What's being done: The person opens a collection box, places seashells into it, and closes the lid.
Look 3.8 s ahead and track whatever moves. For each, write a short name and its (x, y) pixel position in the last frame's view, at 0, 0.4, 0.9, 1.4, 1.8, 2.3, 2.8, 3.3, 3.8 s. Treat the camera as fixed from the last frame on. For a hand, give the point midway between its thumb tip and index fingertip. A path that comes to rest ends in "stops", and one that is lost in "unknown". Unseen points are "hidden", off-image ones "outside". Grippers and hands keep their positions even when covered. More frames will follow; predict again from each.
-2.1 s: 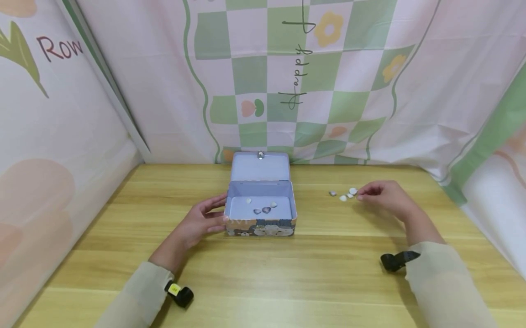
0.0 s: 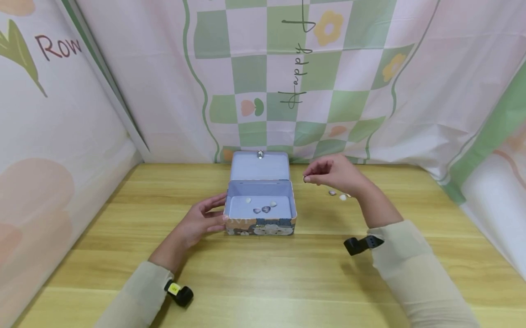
small purple-gray seashell: (307, 179) (292, 175) (272, 179) (259, 183) (254, 187) (252, 203) stops
right hand: (315, 179) (301, 174) (281, 179) (268, 182) (264, 185) (265, 185) (268, 193) (276, 198) (285, 199)

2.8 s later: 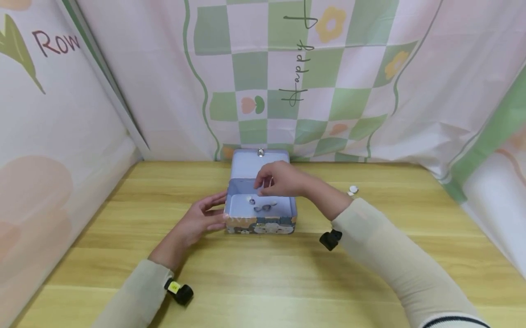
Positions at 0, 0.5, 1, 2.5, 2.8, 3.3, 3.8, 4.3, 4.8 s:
right hand: (269, 192) (276, 197) (285, 197) (328, 196) (338, 195) (351, 194) (361, 190) (367, 189) (367, 188)

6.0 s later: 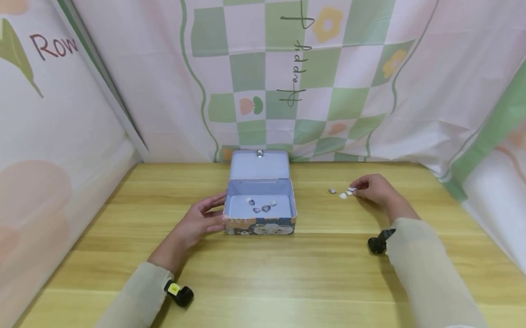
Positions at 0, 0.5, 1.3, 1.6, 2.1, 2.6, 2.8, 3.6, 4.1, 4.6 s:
large white seashell: (352, 189) (348, 188) (344, 184) (341, 183) (335, 181) (324, 181) (320, 181) (299, 176) (284, 172) (270, 169)
right hand: (363, 190) (362, 189) (358, 185) (355, 185) (349, 184) (339, 184) (334, 183) (313, 178) (299, 174) (284, 173)

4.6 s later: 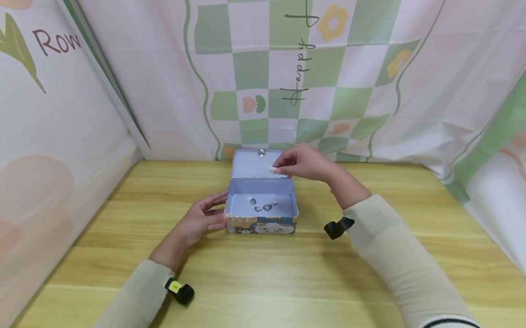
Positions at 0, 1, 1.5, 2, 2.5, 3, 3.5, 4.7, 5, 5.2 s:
large white seashell: (273, 169) (245, 179) (239, 201) stops
right hand: (286, 172) (261, 179) (260, 180) (266, 176) (277, 177) (287, 183) (292, 189) (333, 188) (341, 186) (346, 185)

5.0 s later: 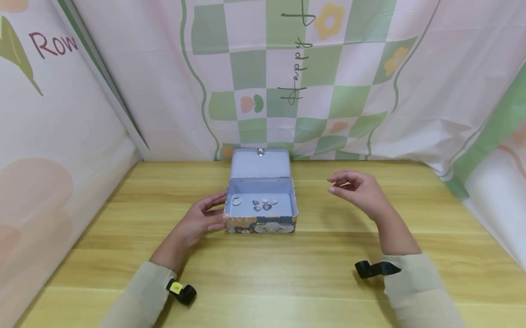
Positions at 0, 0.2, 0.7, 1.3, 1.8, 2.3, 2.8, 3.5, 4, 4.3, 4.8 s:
small white seashell: hidden hidden hidden (349, 191) (350, 191) (349, 191) (351, 188) (348, 186) (337, 179) (332, 177) (319, 174)
right hand: (340, 185) (345, 184) (357, 185) (360, 186) (361, 190) (359, 191) (361, 187) (358, 182) (347, 176) (342, 173) (328, 169)

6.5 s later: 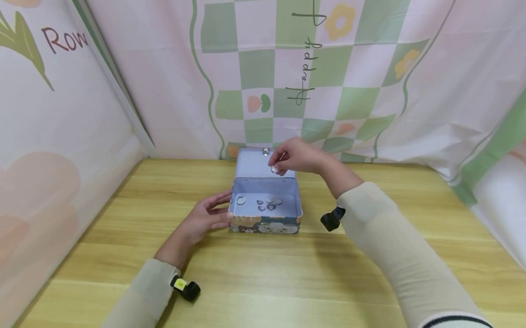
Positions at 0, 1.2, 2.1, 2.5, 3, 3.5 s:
small white seashell: (275, 169) (255, 181) (247, 205) stops
right hand: (284, 168) (267, 183) (277, 178) (288, 184) (296, 189) (308, 189)

